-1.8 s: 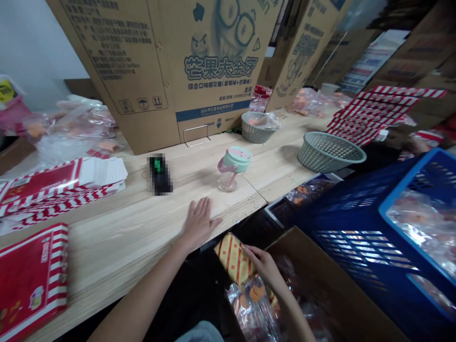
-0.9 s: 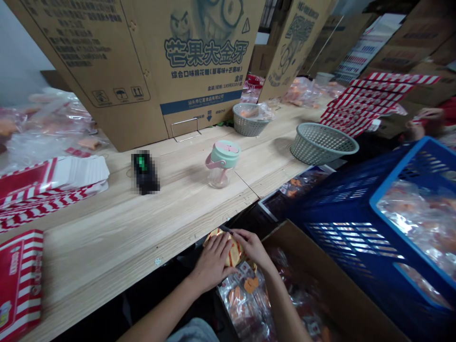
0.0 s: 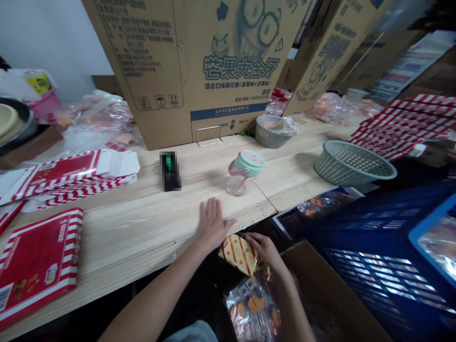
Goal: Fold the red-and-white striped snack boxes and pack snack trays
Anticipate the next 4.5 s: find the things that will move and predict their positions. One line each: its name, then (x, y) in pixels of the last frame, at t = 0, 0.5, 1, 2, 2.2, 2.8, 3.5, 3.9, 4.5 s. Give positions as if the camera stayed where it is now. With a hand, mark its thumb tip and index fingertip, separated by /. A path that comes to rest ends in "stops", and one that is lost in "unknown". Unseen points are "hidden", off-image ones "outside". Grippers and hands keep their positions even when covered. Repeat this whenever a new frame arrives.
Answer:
gold wrapped packet with red stripes: (239, 254) (250, 276) (237, 257) (240, 254) (248, 260) (241, 257) stops
clear cup with mint lid and pink handle: (244, 172) (244, 172) (244, 172) (244, 172) (244, 172) (244, 172) (213, 157) (197, 151) (201, 149)
left hand: (232, 218)/(217, 201) (256, 263)/(253, 241) (199, 218)/(190, 201) (247, 230)/(246, 213) (255, 248)/(255, 233) (234, 220)/(236, 204) (219, 176)/(202, 162) (204, 173)/(186, 165) (255, 207)/(247, 193)
right hand: (244, 236)/(240, 236) (244, 246)/(242, 248) (241, 238)/(239, 238) (244, 234)/(241, 238) (245, 234)/(241, 237) (247, 239)/(242, 242) stops

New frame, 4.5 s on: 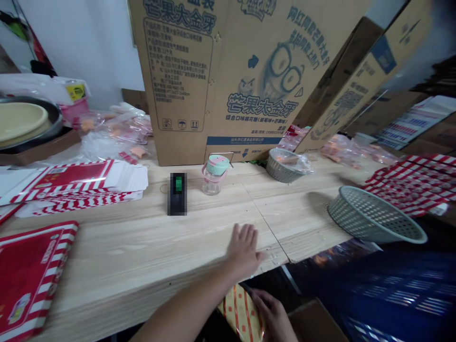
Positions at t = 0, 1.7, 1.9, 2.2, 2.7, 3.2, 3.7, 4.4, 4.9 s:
gold wrapped packet with red stripes: (241, 312) hidden hidden (227, 244) (214, 229) stops
folded red-and-white striped snack box: (30, 276) (30, 276) (30, 276) (30, 276) (30, 276) (30, 276) (51, 273) (43, 307) (28, 321)
left hand: (265, 250)/(256, 229) (213, 286)/(224, 279) (210, 296)/(216, 278) (212, 322)/(220, 296) (217, 327)/(224, 330) (193, 335)/(216, 283) outside outside outside

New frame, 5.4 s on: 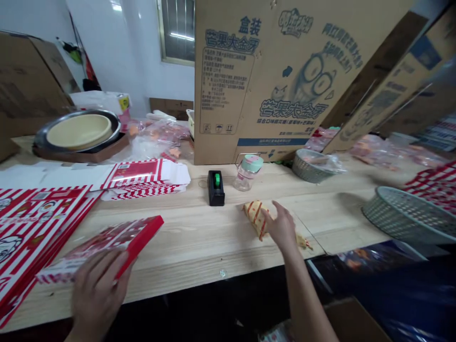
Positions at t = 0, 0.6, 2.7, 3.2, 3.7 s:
gold wrapped packet with red stripes: (256, 217) (244, 233) (190, 250) (189, 246) (187, 248)
folded red-and-white striped snack box: (121, 244) (113, 233) (114, 220) stops
right hand: (259, 209)/(268, 202) (254, 231)/(259, 229) (199, 237)/(207, 232) stops

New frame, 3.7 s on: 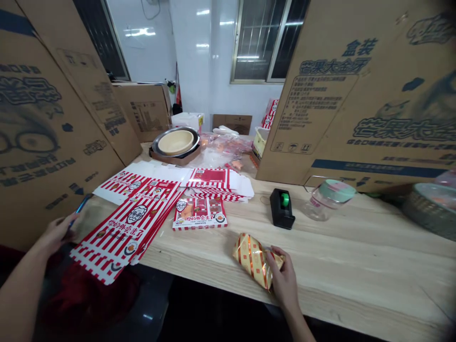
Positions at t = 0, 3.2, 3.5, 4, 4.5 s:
gold wrapped packet with red stripes: (254, 259) (270, 275) (264, 245) (258, 215) (259, 215)
black smartphone: hidden (231, 278) (213, 267) (209, 271) (248, 288)
right hand: (269, 251)/(272, 248) (270, 255)/(274, 249) (283, 243)/(286, 241) (264, 226)/(275, 216) (272, 262)/(228, 265)

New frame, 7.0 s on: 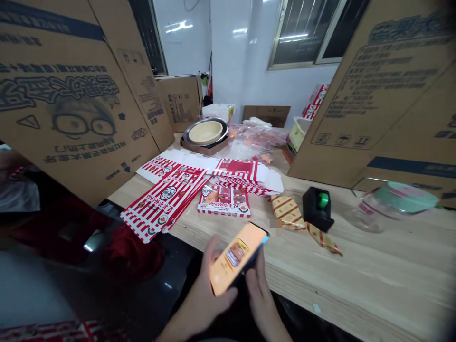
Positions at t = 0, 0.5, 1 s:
black smartphone: (237, 257) (130, 193) (134, 186)
left hand: (233, 287)/(215, 236) (141, 194)/(119, 191) (144, 186)/(130, 180)
right hand: (249, 264)/(252, 240) (272, 257)/(286, 244) (272, 256)/(284, 244)

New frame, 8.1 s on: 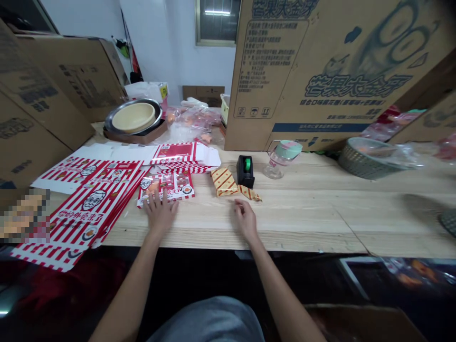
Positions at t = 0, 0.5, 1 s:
gold wrapped packet with red stripes: (224, 181) (224, 181) (230, 190)

